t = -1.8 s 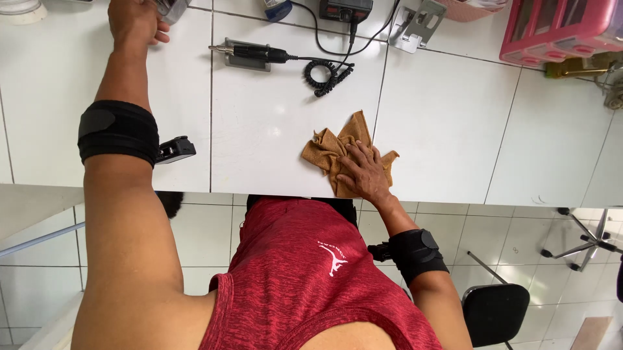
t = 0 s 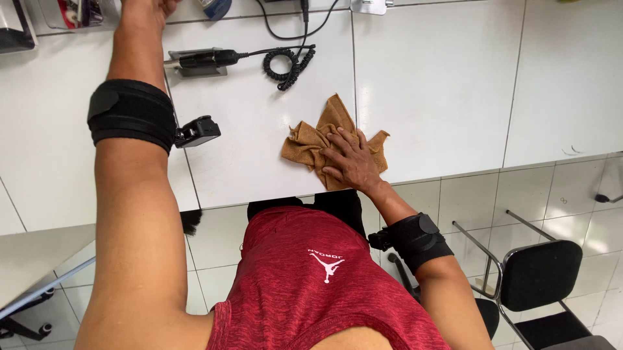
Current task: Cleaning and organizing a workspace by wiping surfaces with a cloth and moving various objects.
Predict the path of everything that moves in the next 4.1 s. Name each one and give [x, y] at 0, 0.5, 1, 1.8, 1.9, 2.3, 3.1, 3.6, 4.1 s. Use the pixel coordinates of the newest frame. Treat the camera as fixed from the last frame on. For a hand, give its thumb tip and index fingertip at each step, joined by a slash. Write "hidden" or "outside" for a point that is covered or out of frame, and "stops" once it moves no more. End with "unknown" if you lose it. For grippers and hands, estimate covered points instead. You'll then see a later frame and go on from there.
small jar with blue lid: [216, 8] [216, 8] [216, 8] [226, 16] [220, 23] [155, 27] [111, 29] [83, 31] [83, 31]
black nail drill handpiece with stand: [202, 61] [202, 61] [202, 61] [202, 61] [202, 61] [202, 61] [202, 61] [195, 33] [165, 18]

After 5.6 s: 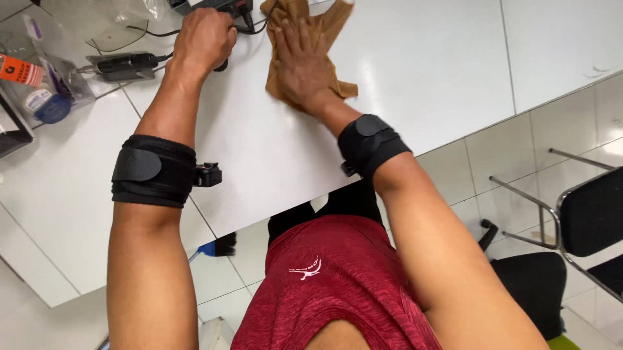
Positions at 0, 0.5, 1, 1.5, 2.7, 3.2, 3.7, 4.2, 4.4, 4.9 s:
brown cleaning cloth: [305, 51] [347, 47] [352, 81] hidden [259, 133] [112, 180] outside [100, 215] [78, 185] [134, 326]
black coiled cord: [221, 62] [222, 24] [222, 64] stops
left hand: [230, 29]/[225, 32] [228, 34]/[224, 37] [240, 108]/[222, 81] [245, 228]/[233, 223] [307, 274]/[301, 272] [282, 298]/[284, 296] [288, 305]/[291, 302] [244, 304]/[247, 300] [255, 305]/[257, 300] [280, 310]/[283, 307]
right hand: [278, 62]/[275, 23] [326, 59]/[324, 27] [377, 63]/[388, 32] unknown

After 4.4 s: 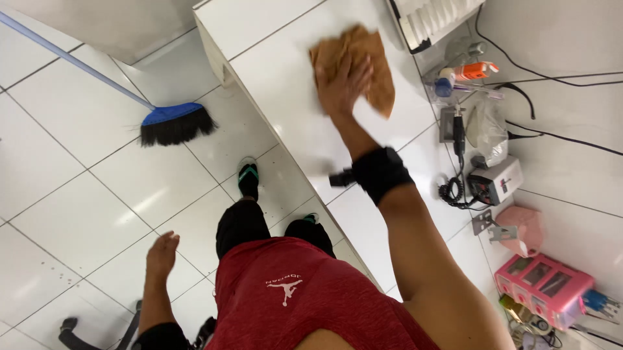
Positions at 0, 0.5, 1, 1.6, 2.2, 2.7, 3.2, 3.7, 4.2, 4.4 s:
brown cleaning cloth: [352, 68] [156, 115] [321, 93] [338, 27] [422, 247] [409, 272] [463, 320] [464, 279] [499, 273] [500, 266]
left hand: [177, 237]/[172, 233] [177, 268]/[170, 265] [175, 249]/[170, 246] [160, 257]/[153, 254] [198, 204]/[193, 200] [296, 223]/[292, 209] [414, 322]/[438, 309] [454, 273]/[472, 254] [486, 262]/[507, 255] [495, 255]/[501, 246]
right hand: [316, 69]/[350, 50] [170, 96]/[150, 82] [330, 103]/[326, 80] [321, 43]/[318, 12] [410, 246]/[426, 239] [397, 278]/[408, 266] outside/[434, 349] outside outside outside

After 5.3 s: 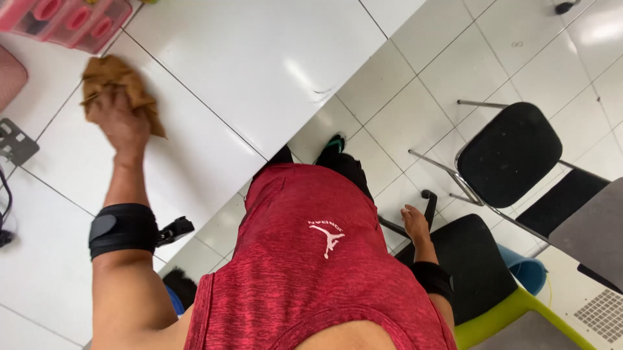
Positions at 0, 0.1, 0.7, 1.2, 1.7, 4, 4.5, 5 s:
brown cleaning cloth: [120, 92] [145, 89] [354, 74] [303, 106] [347, 70] [319, 101] [332, 94] [317, 90]
left hand: [130, 107]/[121, 90] [154, 105]/[152, 93] [337, 82]/[351, 79] [287, 124]/[301, 109] [327, 83]/[334, 73] [198, 213]/[190, 219] stops
right hand: [400, 208]/[404, 204] [401, 208]/[405, 205] [421, 196]/[422, 192] [431, 202]/[431, 201] [437, 187]/[438, 183] [313, 92]/[335, 77] [335, 83]/[342, 80] unknown

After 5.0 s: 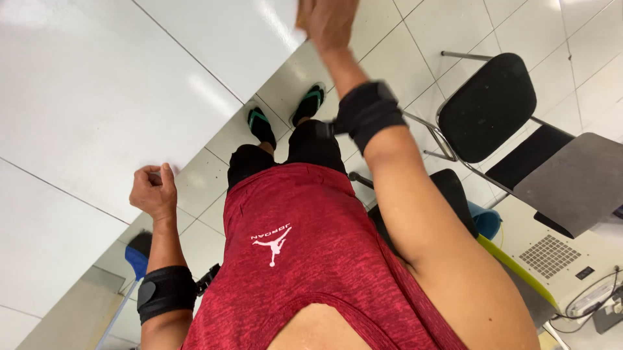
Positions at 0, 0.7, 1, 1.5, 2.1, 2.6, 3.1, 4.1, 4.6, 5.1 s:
brown cleaning cloth: [304, 21] [276, 10] outside outside outside outside outside outside hidden hidden
left hand: [166, 166]/[157, 174] [166, 165]/[158, 175] [164, 163]/[156, 174] [162, 164]/[156, 175] [167, 165]/[157, 176] [191, 138]/[156, 179] [202, 121]/[165, 165] [202, 121]/[162, 159] [198, 123]/[160, 160] [205, 126]/[171, 161]

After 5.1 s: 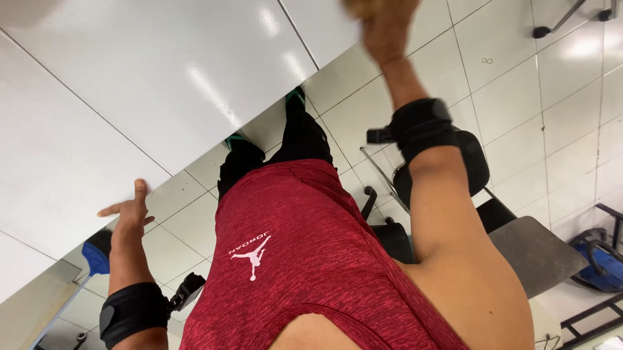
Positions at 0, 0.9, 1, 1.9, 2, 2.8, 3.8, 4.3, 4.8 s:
brown cleaning cloth: hidden [175, 128] [148, 171] [219, 31] [218, 23] outside [21, 90] outside outside
left hand: [141, 180]/[104, 207] [145, 197]/[132, 195] [148, 208]/[113, 203] [40, 183]/[39, 176] [29, 141]/[37, 136] outside outside outside outside

